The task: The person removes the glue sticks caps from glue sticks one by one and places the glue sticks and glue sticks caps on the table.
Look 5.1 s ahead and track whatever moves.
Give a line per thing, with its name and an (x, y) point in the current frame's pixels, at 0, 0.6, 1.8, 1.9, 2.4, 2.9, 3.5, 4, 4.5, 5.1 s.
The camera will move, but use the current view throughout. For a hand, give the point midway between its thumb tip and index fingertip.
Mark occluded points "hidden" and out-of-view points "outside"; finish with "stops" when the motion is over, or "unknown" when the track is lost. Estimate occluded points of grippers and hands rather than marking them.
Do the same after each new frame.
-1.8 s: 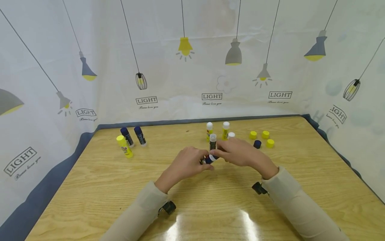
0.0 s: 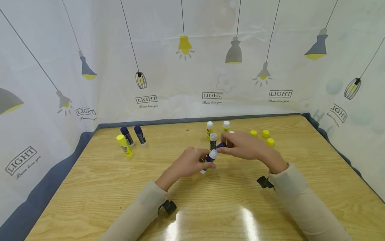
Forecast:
dark blue glue stick: (209, 161) (213, 154) stops
dark blue glue stick cap: (221, 147) (227, 145) (246, 140) (246, 140) (251, 142) (254, 144) (257, 146) (260, 150) (263, 153) (262, 153)
left hand: (212, 163) (216, 154) (217, 155) (217, 155) (217, 155) (214, 153) (203, 142) (178, 136) (138, 125) (125, 134)
right hand: (219, 149) (224, 147) (243, 141) (243, 141) (248, 142) (250, 144) (254, 147) (258, 149) (261, 152) (260, 153)

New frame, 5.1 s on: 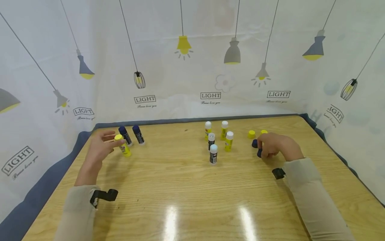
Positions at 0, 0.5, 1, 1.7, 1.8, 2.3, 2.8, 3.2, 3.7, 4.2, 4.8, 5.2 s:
yellow glue stick: (125, 149) (125, 149) (127, 149) (142, 151) (145, 153) (157, 156) (168, 160) (175, 162) (183, 164) (190, 163) (198, 166) (198, 167)
yellow glue stick cap: (119, 139) (119, 139) (121, 139) (143, 140) (148, 141) (162, 144) (173, 149) (181, 152) (190, 154) (199, 156) (205, 159) (206, 159)
left hand: (124, 134) (127, 138) (130, 141) (149, 142) (152, 142) (165, 147) (175, 151) (182, 154) (192, 157) (200, 160) (204, 168) (204, 168)
right hand: (258, 153) (258, 151) (253, 144) (244, 141) (244, 141) (240, 140) (231, 139) (225, 142) (215, 148) (207, 152) (204, 158) (205, 162)

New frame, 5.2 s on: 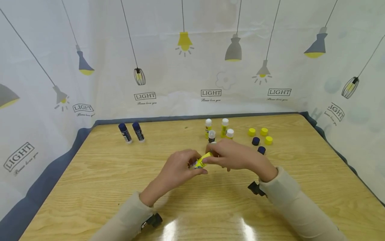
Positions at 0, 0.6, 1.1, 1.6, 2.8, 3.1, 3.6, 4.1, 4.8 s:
yellow glue stick: (199, 164) (198, 164) (200, 166) (199, 167) (200, 167) (200, 167) (200, 167) (201, 171) (210, 175)
yellow glue stick cap: (207, 157) (206, 158) (208, 160) (208, 159) (209, 159) (209, 159) (209, 159) (212, 157) (225, 146)
left hand: (205, 165) (203, 165) (206, 167) (204, 170) (204, 169) (204, 169) (205, 168) (207, 169) (215, 174)
right hand: (206, 160) (207, 163) (209, 163) (210, 163) (209, 162) (208, 162) (207, 162) (210, 159) (221, 149)

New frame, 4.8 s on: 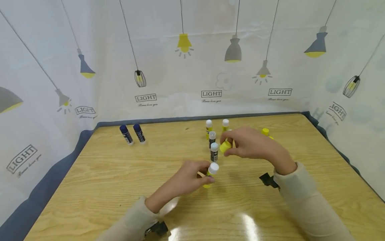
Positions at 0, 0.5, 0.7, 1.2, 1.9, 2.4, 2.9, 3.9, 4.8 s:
yellow glue stick: (211, 175) (233, 170) (236, 163) (237, 155) stops
yellow glue stick cap: (226, 147) (236, 138) (239, 137) (244, 135) (248, 134) (253, 134) (256, 135) (259, 136) (269, 138)
left hand: (216, 175) (236, 168) (238, 163) (237, 155) (234, 146) (235, 143) (188, 126) (125, 124) (132, 132)
right hand: (221, 150) (232, 140) (234, 139) (239, 137) (243, 136) (247, 136) (250, 136) (253, 136) (263, 137)

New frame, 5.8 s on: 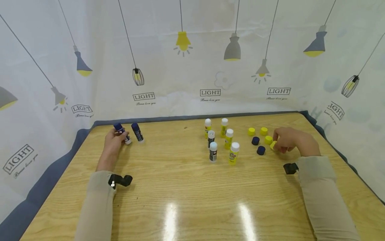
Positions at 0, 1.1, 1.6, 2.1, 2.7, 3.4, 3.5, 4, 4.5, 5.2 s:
dark blue glue stick: (125, 136) (120, 125) (134, 121) (148, 123) (164, 128) (175, 131) (176, 132) (182, 134) (188, 138) (200, 146)
dark blue glue stick cap: (118, 127) (115, 114) (131, 109) (146, 111) (166, 117) (179, 121) (181, 122) (188, 125) (195, 129) (207, 138)
left hand: (129, 129) (126, 118) (140, 114) (153, 117) (170, 123) (181, 128) (182, 128) (188, 132) (195, 136) (204, 144)
right hand: (270, 144) (270, 147) (271, 145) (269, 141) (259, 135) (247, 131) (245, 130) (238, 131) (230, 133) (218, 139)

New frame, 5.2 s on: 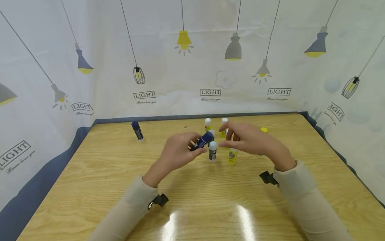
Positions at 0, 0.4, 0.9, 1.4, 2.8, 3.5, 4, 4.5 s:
dark blue glue stick: (200, 145) (203, 149) (204, 152) stops
dark blue glue stick cap: (208, 137) (212, 142) (215, 145) (214, 146) (214, 146) (214, 146) (214, 147) (216, 144)
left hand: (204, 144) (207, 148) (210, 151) stops
right hand: (218, 138) (212, 141) (213, 148) stops

